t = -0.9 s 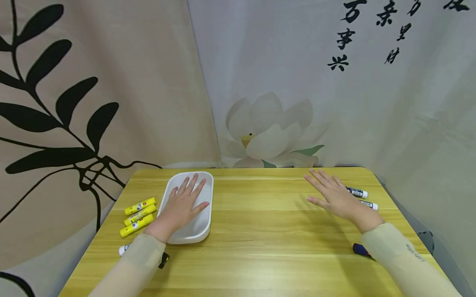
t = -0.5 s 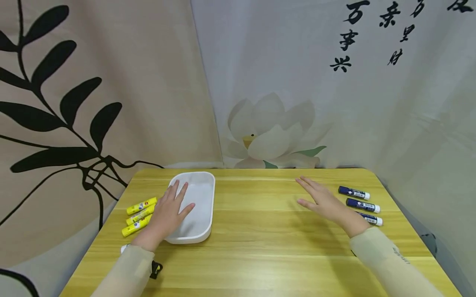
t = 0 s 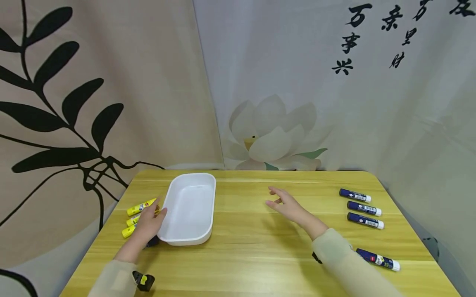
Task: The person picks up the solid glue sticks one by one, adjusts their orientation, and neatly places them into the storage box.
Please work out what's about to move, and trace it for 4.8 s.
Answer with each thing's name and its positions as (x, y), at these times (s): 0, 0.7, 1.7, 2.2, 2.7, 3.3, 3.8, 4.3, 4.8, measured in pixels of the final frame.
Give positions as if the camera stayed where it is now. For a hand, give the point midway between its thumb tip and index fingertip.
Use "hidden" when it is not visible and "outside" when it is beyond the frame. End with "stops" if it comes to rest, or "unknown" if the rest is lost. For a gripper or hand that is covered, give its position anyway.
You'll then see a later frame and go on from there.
white plastic storage box: (189, 210) (189, 210) (200, 212) (200, 212) (203, 209) (223, 199) (248, 199) (262, 204) (265, 206)
left hand: (158, 203) (156, 215) (163, 211) (168, 237) (167, 226) (182, 201) (207, 195) (221, 198) (224, 198)
right hand: (262, 194) (213, 207) (228, 197) (225, 180) (228, 180) (253, 185) (281, 196) (294, 204) (296, 205)

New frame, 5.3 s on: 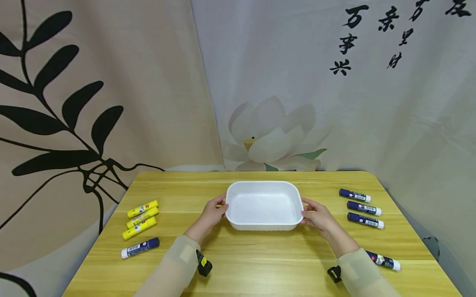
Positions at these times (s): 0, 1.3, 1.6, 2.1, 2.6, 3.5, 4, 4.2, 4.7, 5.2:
navy glue stick with red logo: (379, 260) (379, 260) (377, 257) (362, 243) (347, 227) (316, 211) (300, 203) (292, 202) (274, 201) (258, 203)
right hand: (296, 205) (354, 250) (357, 252) (346, 236) (337, 215) (312, 199) (295, 192) (288, 191) (270, 192) (253, 194)

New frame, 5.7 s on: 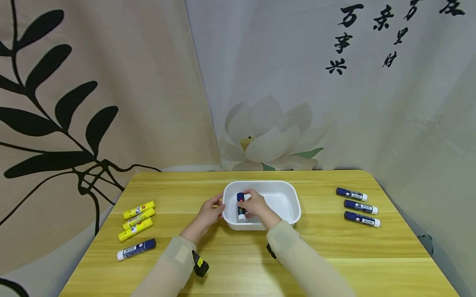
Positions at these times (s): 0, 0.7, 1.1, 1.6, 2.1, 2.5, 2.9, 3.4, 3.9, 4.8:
navy glue stick with white base: (362, 219) (362, 219) (362, 219) (362, 219) (362, 219) (362, 219) (362, 219) (362, 219) (360, 220) (334, 205)
right hand: (236, 198) (229, 201) (232, 200) (242, 201) (273, 200) (303, 200) (332, 204) (346, 216) (348, 215) (327, 198)

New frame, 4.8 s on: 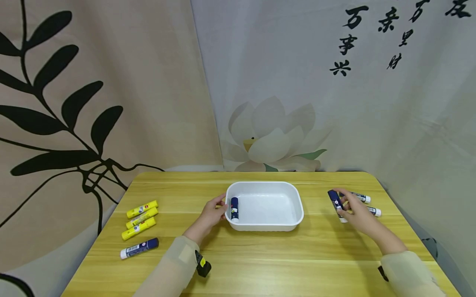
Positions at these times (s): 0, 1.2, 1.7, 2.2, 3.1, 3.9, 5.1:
navy glue stick with white base: (338, 206) (278, 200) (258, 206) (246, 209) (242, 210) stops
right hand: (330, 200) (273, 193) (252, 199) (239, 205) (237, 204) (235, 204) (299, 200)

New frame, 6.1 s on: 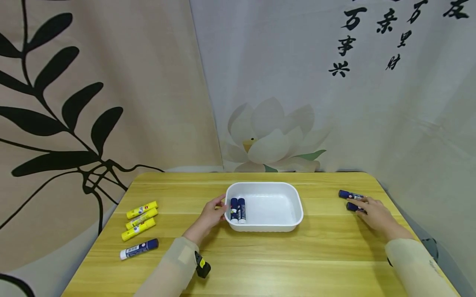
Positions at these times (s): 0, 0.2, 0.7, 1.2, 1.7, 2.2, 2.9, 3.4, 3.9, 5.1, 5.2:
navy glue stick with white base: (362, 210) (362, 210) (355, 209) (334, 200) (316, 197) (295, 192) (268, 201) (259, 206) (251, 210) stops
right hand: (347, 206) (349, 207) (346, 204) (325, 195) (307, 192) (289, 187) (263, 194) (253, 200) (245, 206) (259, 197) (266, 195)

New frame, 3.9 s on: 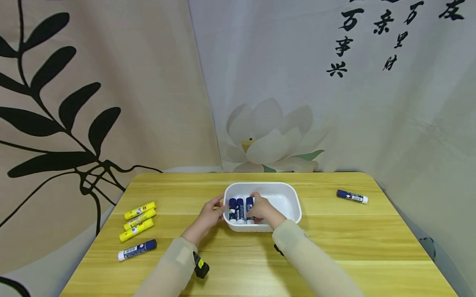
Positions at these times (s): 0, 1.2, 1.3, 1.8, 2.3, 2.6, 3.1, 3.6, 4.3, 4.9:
navy glue stick with white base: (352, 196) (352, 196) (352, 196) (352, 196) (352, 196) (352, 196) (351, 198) (350, 201) (329, 189) (314, 191)
right hand: (244, 206) (258, 197) (265, 195) (298, 192) (324, 190) (333, 190) (335, 193) (344, 194) (320, 183) (308, 184)

